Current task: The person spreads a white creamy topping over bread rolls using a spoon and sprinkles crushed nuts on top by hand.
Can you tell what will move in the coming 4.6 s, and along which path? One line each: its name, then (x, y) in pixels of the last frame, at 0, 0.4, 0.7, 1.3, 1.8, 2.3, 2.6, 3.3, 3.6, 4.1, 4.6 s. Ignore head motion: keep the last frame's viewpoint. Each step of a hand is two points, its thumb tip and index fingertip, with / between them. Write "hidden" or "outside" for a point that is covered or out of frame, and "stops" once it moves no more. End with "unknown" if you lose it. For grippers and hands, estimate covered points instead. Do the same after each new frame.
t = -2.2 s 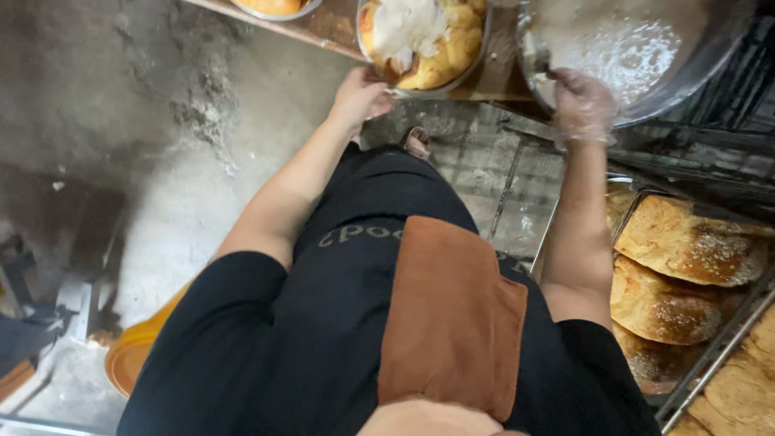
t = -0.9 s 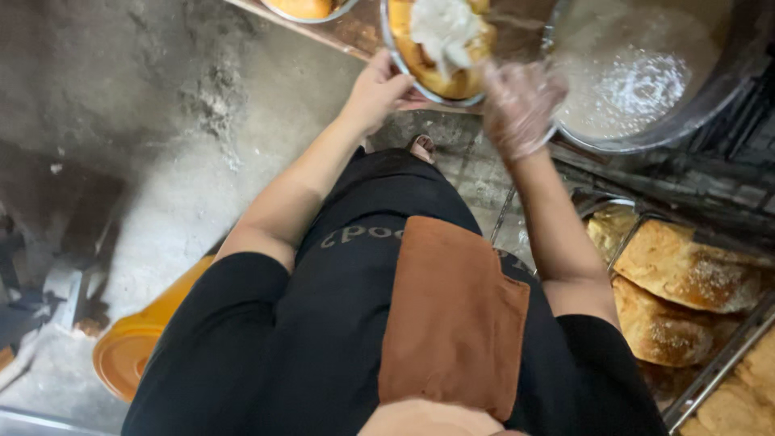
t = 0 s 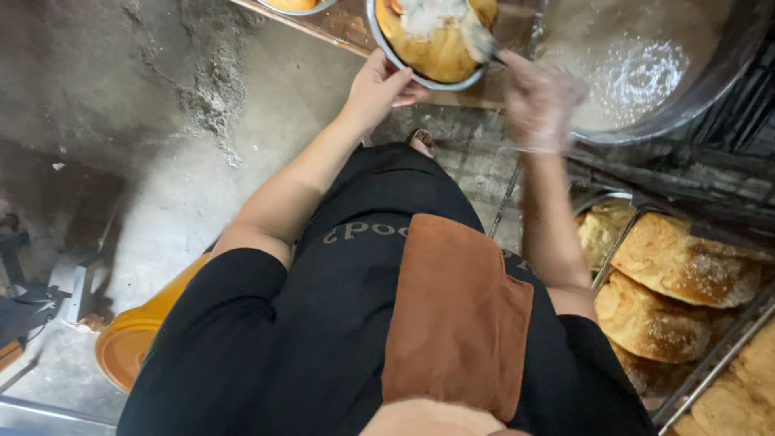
metal spoon: (492, 52) (469, 37) (446, 57) (564, 84) (461, 38) (473, 31) (475, 61) (504, 46) (450, 49) (425, 38) (578, 83)
left hand: (408, 70)/(408, 57) (409, 66)/(408, 57) (408, 58)/(407, 47) (390, 75)/(390, 66) (416, 62)/(418, 53) (421, 66)/(421, 54) (385, 58)/(389, 40) (404, 67)/(403, 53) (415, 64)/(412, 53) (422, 69)/(419, 54) (375, 63)/(371, 52)
right hand: (514, 73)/(505, 60) (488, 38)/(489, 46) (469, 81)/(464, 75) (571, 100)/(565, 86) (488, 54)/(478, 51) (497, 55)/(498, 34) (508, 80)/(494, 60) (527, 62)/(517, 50) (474, 59)/(468, 61) (448, 53)/(441, 39) (599, 89)/(586, 83)

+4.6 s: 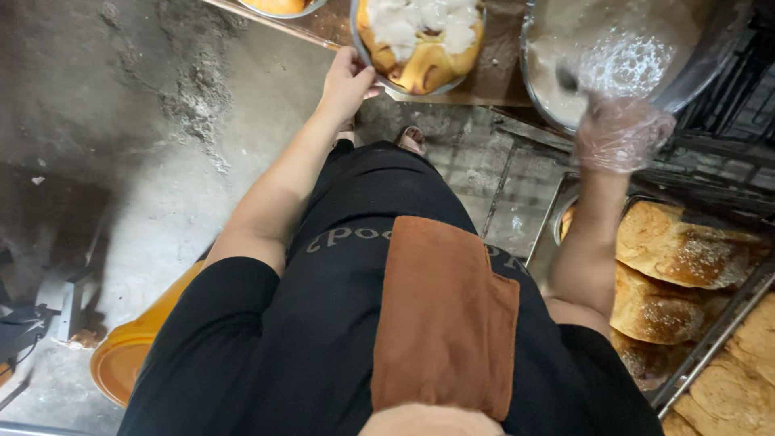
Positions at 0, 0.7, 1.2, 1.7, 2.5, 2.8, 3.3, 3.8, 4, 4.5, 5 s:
round metal pan of iced rolls: (419, 33) (422, 29) (422, 35) (424, 36) (427, 23) (433, 27) (436, 31) (432, 29) (435, 34) (434, 27) (428, 34)
metal spoon: (576, 86) (442, 53) (454, 59) (520, 69) (471, 47) (473, 46) (450, 32) (473, 45) (473, 66) (472, 43) (464, 78)
left hand: (372, 69)/(368, 57) (402, 74)/(401, 70) (398, 80)/(398, 70) (383, 70)/(382, 63) (408, 74)/(410, 63) (416, 79)/(416, 63) (419, 88)/(416, 69) (413, 82)/(411, 69) (412, 82)/(412, 63) (414, 78)/(414, 55) (404, 73)/(403, 53)
right hand: (598, 91)/(585, 85) (478, 64)/(470, 58) (484, 66)/(471, 62) (548, 75)/(542, 94) (492, 64)/(480, 57) (504, 62)/(484, 46) (469, 49)/(451, 23) (492, 50)/(488, 52) (507, 65)/(487, 65) (493, 59)/(471, 43) (492, 98)/(484, 86)

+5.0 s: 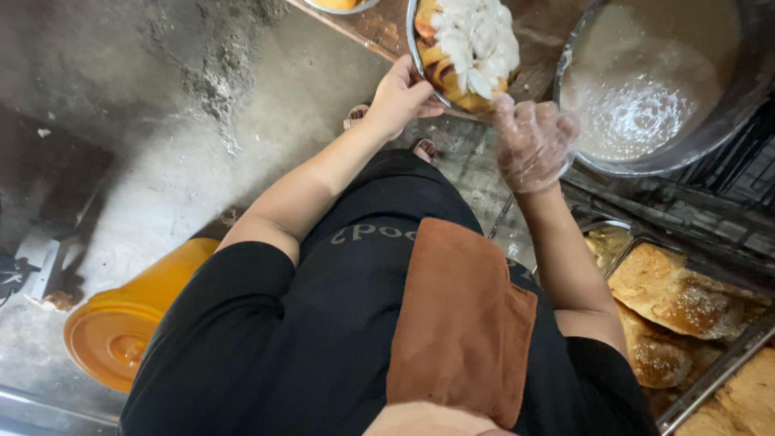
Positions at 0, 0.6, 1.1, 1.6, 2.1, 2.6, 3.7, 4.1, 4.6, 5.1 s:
round metal pan of iced rolls: (463, 48) (447, 52) (450, 53) (458, 43) (454, 45) (464, 42) outside outside outside (483, 1)
metal spoon: (492, 94) (473, 79) (473, 56) (488, 77) (475, 71) hidden hidden hidden hidden (603, 203)
left hand: (431, 82)/(432, 63) (395, 66)/(403, 44) (395, 54)/(401, 43) (400, 99)/(405, 85) (427, 99)/(430, 85) (430, 92)/(433, 76) (370, 74)/(378, 40) (407, 53)/(418, 28) (430, 47)/(440, 26) (415, 54)/(423, 30)
right hand: (516, 117)/(510, 105) (500, 104)/(485, 95) (497, 82)/(486, 62) (521, 89)/(504, 72) (492, 92)/(478, 64) (589, 162)/(580, 149) outside outside outside outside

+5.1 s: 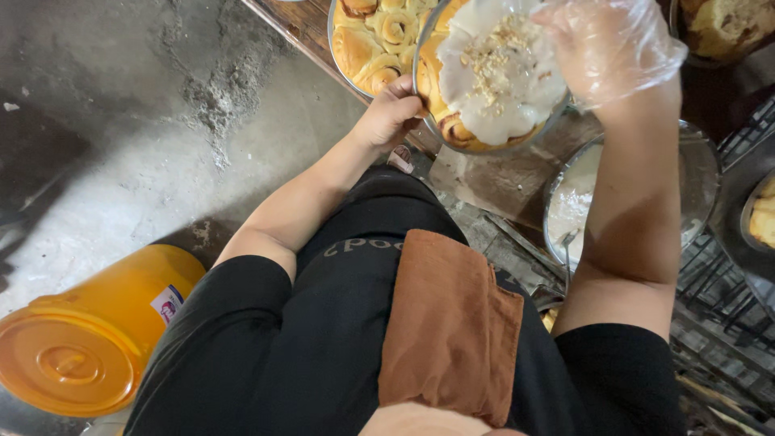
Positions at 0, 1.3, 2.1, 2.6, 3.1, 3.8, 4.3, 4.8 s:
round metal pan of iced rolls: (494, 71) (336, 18) outside outside outside outside hidden hidden
round metal baking pan: hidden hidden outside outside outside outside outside (542, 164)
round cluster of cinnamon rolls: hidden hidden outside outside outside outside outside (539, 168)
handful of crushed nuts: (496, 58) (372, 2) hidden hidden hidden hidden hidden hidden
left hand: (423, 107)/(434, 89) (315, 88)/(317, 57) outside outside outside outside outside (455, 134)/(479, 129)
right hand: (555, 26)/(547, 20) (624, 46)/(627, 39) outside/(646, 6) (632, 20)/(618, 30) (526, 44)/(510, 51) (465, 55)/(460, 67) (456, 26)/(491, 1) (547, 188)/(545, 151)

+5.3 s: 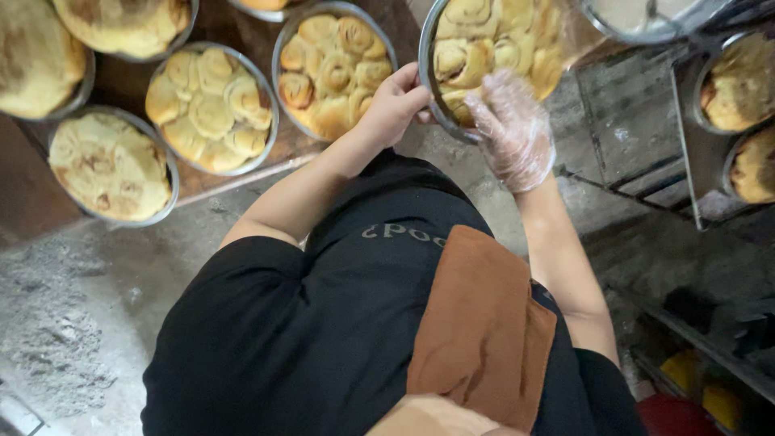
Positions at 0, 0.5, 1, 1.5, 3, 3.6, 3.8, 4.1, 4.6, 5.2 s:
metal spoon: (660, 15) (660, 15) (692, 20) outside (591, 35) (550, 6) (492, 44) (492, 45) (524, 56) (611, 19)
round metal baking pan: (490, 61) (498, 24) (508, 42) (487, 45) (499, 69) (472, 64) (469, 64) (476, 68) (486, 68) (452, 67)
round cluster of cinnamon rolls: (499, 51) (505, 18) (515, 39) (490, 43) (499, 69) (472, 64) (470, 64) (476, 68) (486, 67) (453, 67)
left hand: (432, 93)/(439, 79) (438, 85)/(444, 67) (435, 91)/(424, 75) (463, 110)/(455, 103) (439, 99)/(436, 96) (461, 120)/(452, 107) (455, 116)/(448, 105) (451, 116)/(442, 100) (437, 97)/(433, 94) (449, 126)/(439, 116)
right hand: (473, 125)/(479, 89) (533, 65)/(561, 35) (705, 33)/(707, 43) (696, 8)/(687, 6) (629, 37)/(610, 30) (576, 14)/(561, 1) (515, 41)/(508, 42) (516, 49)/(507, 46) (549, 59)/(532, 53) (642, 29)/(625, 24)

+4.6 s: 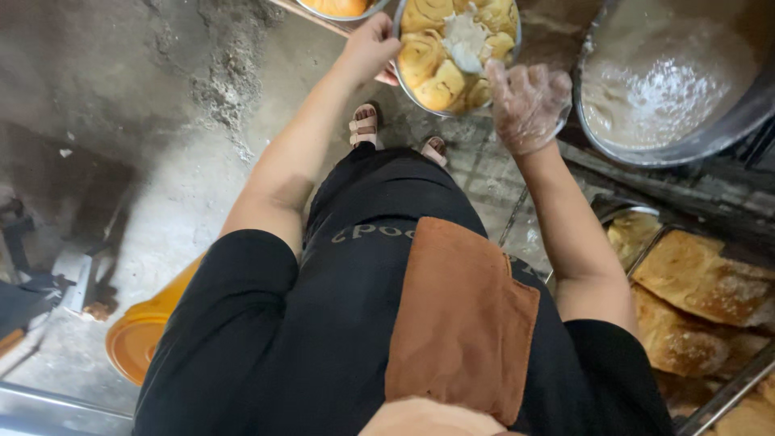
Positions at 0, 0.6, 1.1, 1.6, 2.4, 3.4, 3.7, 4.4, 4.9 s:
metal spoon: (480, 63) (572, 84) (454, 54) (463, 48) (569, 63) (464, 31) (457, 68) (531, 53) (468, 18)
round metal baking pan: (457, 50) (432, 25) (434, 20) (440, 21) (431, 20) (444, 17) (441, 17) (426, 15) (442, 19)
round cluster of cinnamon rolls: (457, 50) (432, 25) (435, 19) (442, 19) (431, 18) (447, 14) (444, 14) (427, 14) (445, 16)
left hand: (397, 45)/(395, 38) (394, 84)/(393, 67) (403, 58)/(403, 40) (408, 61)/(408, 42) (380, 72)/(376, 58) (412, 51)/(412, 34) (405, 40)/(407, 24) (391, 67)/(390, 56) (408, 50)/(409, 28)
right hand: (505, 83)/(495, 65) (589, 111)/(582, 97) (488, 68)/(483, 58) (492, 67)/(475, 54) (577, 84)/(572, 73) (489, 52)/(476, 39) (487, 97)/(474, 80) (549, 70)/(542, 51) (504, 48)/(490, 33)

